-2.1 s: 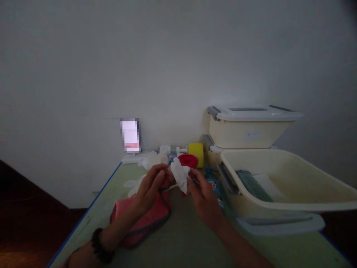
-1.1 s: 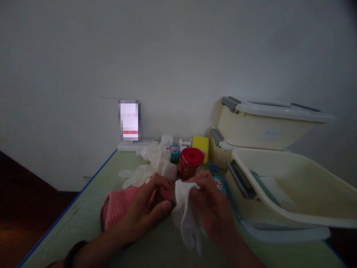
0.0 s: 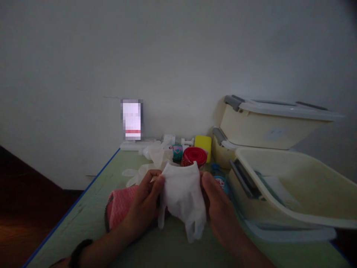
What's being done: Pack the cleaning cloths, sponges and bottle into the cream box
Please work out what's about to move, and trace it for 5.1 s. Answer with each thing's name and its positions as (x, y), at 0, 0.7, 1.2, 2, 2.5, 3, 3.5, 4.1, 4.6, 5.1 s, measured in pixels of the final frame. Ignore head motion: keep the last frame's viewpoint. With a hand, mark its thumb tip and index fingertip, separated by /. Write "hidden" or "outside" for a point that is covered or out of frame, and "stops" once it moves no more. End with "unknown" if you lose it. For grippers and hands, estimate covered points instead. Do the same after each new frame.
white fabric glove: (182, 197) (183, 194) (185, 193) (184, 206) (183, 213) (179, 216) (181, 216) (180, 215) (185, 192) (205, 172)
left hand: (164, 176)/(164, 180) (172, 181)/(168, 180) (177, 189)/(168, 176) (173, 186)/(170, 178) (172, 194)/(173, 189) (171, 191)/(173, 187) (171, 192)/(175, 188) (169, 191)/(169, 196) (176, 168)/(167, 176) (183, 163)/(174, 169)
right hand: (198, 176)/(191, 181) (193, 178)/(187, 174) (191, 180)/(187, 173) (186, 191)/(182, 188) (195, 190)/(190, 180) (190, 195)/(185, 193) (193, 196)/(188, 193) (190, 195)/(185, 189) (196, 165)/(197, 167) (209, 120)/(212, 144)

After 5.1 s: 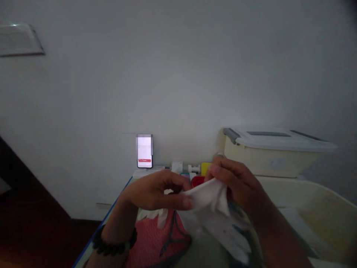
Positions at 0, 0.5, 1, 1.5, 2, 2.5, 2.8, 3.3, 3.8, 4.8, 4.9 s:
white fabric glove: (209, 212) (182, 186) (180, 178) (184, 187) (193, 190) (204, 198) (189, 189) (199, 190) (193, 191) (198, 193) (199, 194)
left hand: (192, 203)/(184, 208) (167, 175)/(164, 180) (165, 158)/(162, 167) (171, 170)/(165, 173) (188, 167)/(177, 160) (193, 180)/(186, 180) (187, 159)/(178, 157) (193, 175)/(190, 167) (194, 169)/(190, 165) (196, 180)/(201, 177) (195, 180)/(198, 174)
right hand: (209, 167)/(213, 185) (195, 167)/(195, 174) (202, 156)/(200, 161) (207, 153)/(209, 173) (201, 170)/(210, 165) (209, 172)/(216, 167) (207, 171)/(209, 162) (212, 174)/(222, 175) (206, 175)/(215, 176) (200, 182)/(201, 172) (201, 181)/(202, 173)

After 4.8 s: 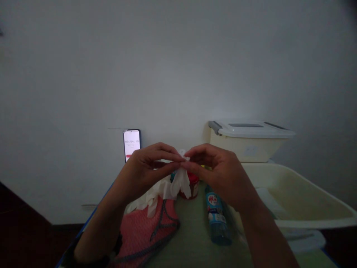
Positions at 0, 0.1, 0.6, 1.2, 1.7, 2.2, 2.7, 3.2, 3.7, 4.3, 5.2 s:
white fabric glove: (181, 177) (182, 177) (182, 192) (178, 188) (181, 184) (178, 188) (172, 188) (177, 186) (176, 184) (176, 178) (195, 168)
left hand: (179, 167)/(184, 162) (179, 166)/(181, 161) (177, 174)/(177, 167) (181, 166)/(180, 161) (172, 165)/(173, 161) (171, 165)/(171, 163) (170, 162)/(170, 159) (170, 162)/(169, 159) (178, 173)/(174, 151) (190, 177)/(185, 162) (180, 177)/(181, 170)
right hand: (183, 167)/(184, 158) (183, 166)/(185, 160) (187, 171)/(190, 166) (183, 169)/(184, 163) (182, 174)/(187, 166) (187, 164)/(185, 167) (184, 166)/(183, 166) (186, 163)/(185, 166) (179, 163)/(181, 162) (185, 158)/(190, 157) (218, 138)/(221, 141)

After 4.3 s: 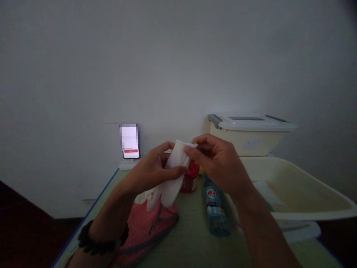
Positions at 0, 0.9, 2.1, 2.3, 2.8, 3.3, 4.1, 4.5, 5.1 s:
white fabric glove: (175, 171) (194, 160) (196, 159) (195, 158) (197, 163) (194, 154) (198, 150) (199, 150) (205, 153)
left hand: (189, 170)/(184, 155) (178, 170)/(179, 163) (195, 181)/(192, 151) (187, 172)/(188, 151) (194, 178)/(191, 150) (187, 169)/(185, 149) (173, 164)/(183, 153) (175, 167)/(182, 158) (183, 160)/(185, 161)
right hand: (184, 150)/(189, 149) (218, 129)/(222, 132) (206, 132)/(213, 134) (210, 131)/(217, 134) (206, 133)/(214, 137) (204, 133)/(214, 135) (217, 127)/(226, 130) stops

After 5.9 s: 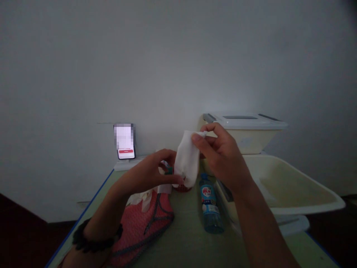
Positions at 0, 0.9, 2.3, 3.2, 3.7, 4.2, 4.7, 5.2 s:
white fabric glove: (187, 158) (185, 165) (186, 160) (180, 165) (180, 163) (179, 166) (180, 167) (174, 167)
left hand: (182, 179)/(181, 163) (189, 180)/(192, 193) (175, 192)/(183, 186) (184, 176)/(188, 164) (178, 172)/(176, 165) (173, 175)/(180, 165) (188, 179)/(179, 185) unknown
right hand: (193, 136)/(201, 137) (199, 133)/(208, 135) (197, 134)/(206, 136) (186, 140)/(196, 143) (194, 135)/(205, 139) (191, 136)/(202, 140) (190, 138)/(198, 139) (184, 147)/(187, 145)

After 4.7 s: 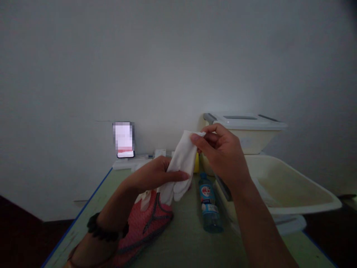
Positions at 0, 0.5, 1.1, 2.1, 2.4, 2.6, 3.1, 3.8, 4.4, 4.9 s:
white fabric glove: (181, 165) (175, 166) (168, 226) (167, 221) (164, 224) (164, 226) (160, 222) (156, 228) (161, 236) (165, 232)
right hand: (192, 136)/(200, 138) (185, 146)/(188, 144) (174, 190)/(173, 189) (180, 206)/(177, 201) (175, 216)/(168, 214) (176, 216)/(168, 212) (171, 230)/(163, 229) (165, 254)/(156, 250) (171, 217)/(168, 209) (174, 210)/(172, 209)

